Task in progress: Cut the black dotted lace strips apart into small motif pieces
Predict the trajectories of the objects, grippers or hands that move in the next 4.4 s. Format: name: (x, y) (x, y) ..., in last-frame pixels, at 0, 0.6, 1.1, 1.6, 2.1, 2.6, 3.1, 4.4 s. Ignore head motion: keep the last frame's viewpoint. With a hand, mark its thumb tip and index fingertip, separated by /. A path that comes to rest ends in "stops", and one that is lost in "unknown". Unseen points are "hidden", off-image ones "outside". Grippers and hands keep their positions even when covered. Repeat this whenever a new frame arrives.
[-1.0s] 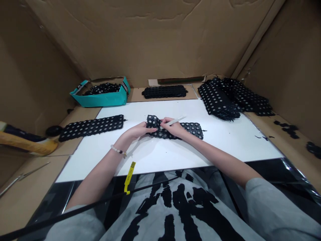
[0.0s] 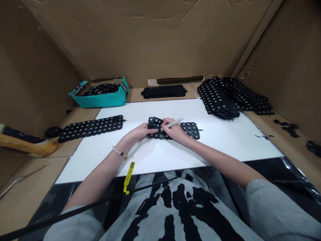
black dotted lace strip: (168, 132) (170, 131) (168, 131) (165, 132) (167, 130) (165, 130) (163, 130) (162, 128)
white pen-shaped craft knife: (174, 123) (179, 116) (176, 120) (172, 124) (178, 118) (177, 118) (174, 122) (179, 119)
right hand: (162, 125)/(164, 128) (164, 119)/(167, 123) (163, 124)/(166, 128) (161, 126)/(165, 130) (164, 122)/(167, 125) (165, 123)/(168, 126) (162, 125)/(166, 128) (164, 122)/(168, 126)

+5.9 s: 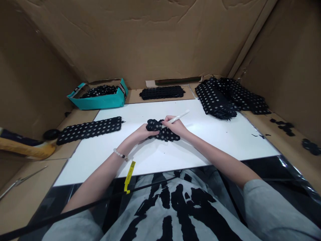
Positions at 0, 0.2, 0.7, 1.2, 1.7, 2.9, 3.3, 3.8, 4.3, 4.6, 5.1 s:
black dotted lace strip: (162, 131) (161, 130) (158, 130) (161, 132) (160, 130) (151, 118) (155, 124) (155, 126) (155, 124) (155, 125) (154, 123)
white pen-shaped craft knife: (177, 118) (176, 119) (172, 123) (175, 119) (176, 118) (178, 119) (180, 117) (176, 122) (181, 116) (179, 119) (177, 122)
left hand: (161, 133)/(159, 129) (160, 131)/(159, 127) (159, 133)/(159, 129) (159, 137)/(157, 134) (160, 132)/(159, 128) (151, 120)/(151, 119) (157, 125)/(155, 121) (160, 128)/(157, 124) (156, 126)/(155, 121) (160, 129)/(159, 123) (158, 126)/(157, 121)
right hand: (162, 123)/(166, 126) (163, 124)/(166, 127) (162, 126)/(165, 129) (161, 124)/(165, 128) (162, 124)/(167, 127) (165, 116)/(169, 119) (164, 119)/(168, 122) (162, 122)/(166, 126) (164, 118)/(168, 122) (163, 120)/(167, 124) (162, 122)/(167, 125)

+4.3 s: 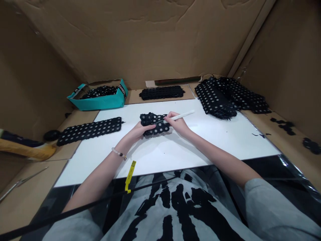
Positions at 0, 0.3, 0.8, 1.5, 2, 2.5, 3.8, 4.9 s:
white pen-shaped craft knife: (181, 116) (179, 119) (177, 122) (177, 116) (177, 119) (175, 121) (181, 114) (183, 114)
left hand: (157, 126)/(156, 121) (161, 129)/(159, 123) (159, 127)/(157, 121) (156, 125)/(155, 120) (158, 127)/(155, 123) (157, 126)/(156, 121) (146, 114)/(143, 110) (161, 121)/(160, 124)

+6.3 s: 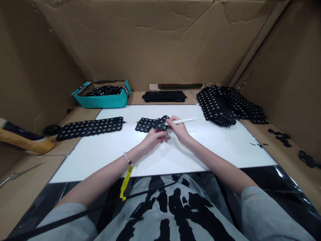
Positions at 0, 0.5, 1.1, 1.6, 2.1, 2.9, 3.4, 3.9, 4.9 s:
white pen-shaped craft knife: (183, 121) (183, 119) (181, 122) (184, 118) (183, 119) (181, 123) (184, 117) (189, 112) (182, 124)
left hand: (168, 133)/(165, 133) (163, 125)/(160, 130) (162, 125)/(158, 129) (160, 123)/(162, 130) (160, 124)/(158, 129) (161, 126)/(158, 131) (158, 122)/(161, 128) (159, 123)/(158, 125) (162, 125)/(158, 131)
right hand: (166, 120)/(170, 124) (167, 120)/(171, 124) (166, 121)/(170, 126) (167, 118)/(173, 123) (165, 119)/(170, 123) (166, 122)/(169, 126) (168, 118)/(173, 123) (172, 115)/(176, 119) (166, 126)/(166, 127)

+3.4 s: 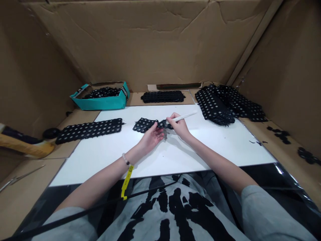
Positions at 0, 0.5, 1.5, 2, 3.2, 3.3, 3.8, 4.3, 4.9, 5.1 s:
white pen-shaped craft knife: (183, 117) (188, 112) (181, 124) stops
left hand: (157, 123)/(160, 128) (158, 124)/(157, 126) (161, 126)/(157, 132) (159, 124)/(156, 130) (161, 128)/(155, 134) stops
right hand: (167, 118)/(171, 123) (170, 115)/(174, 119) (165, 127)/(165, 127) (168, 126)/(168, 128) (169, 127)/(168, 129) (169, 127)/(169, 129) (166, 125)/(166, 127) (165, 126)/(165, 127) (167, 128)/(167, 130) (169, 127)/(169, 129)

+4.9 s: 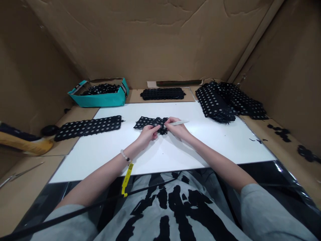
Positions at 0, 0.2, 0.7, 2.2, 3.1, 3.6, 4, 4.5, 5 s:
black dotted lace strip: (152, 123) (153, 123) (154, 123) (157, 124) (157, 125) (156, 124) (158, 125) stops

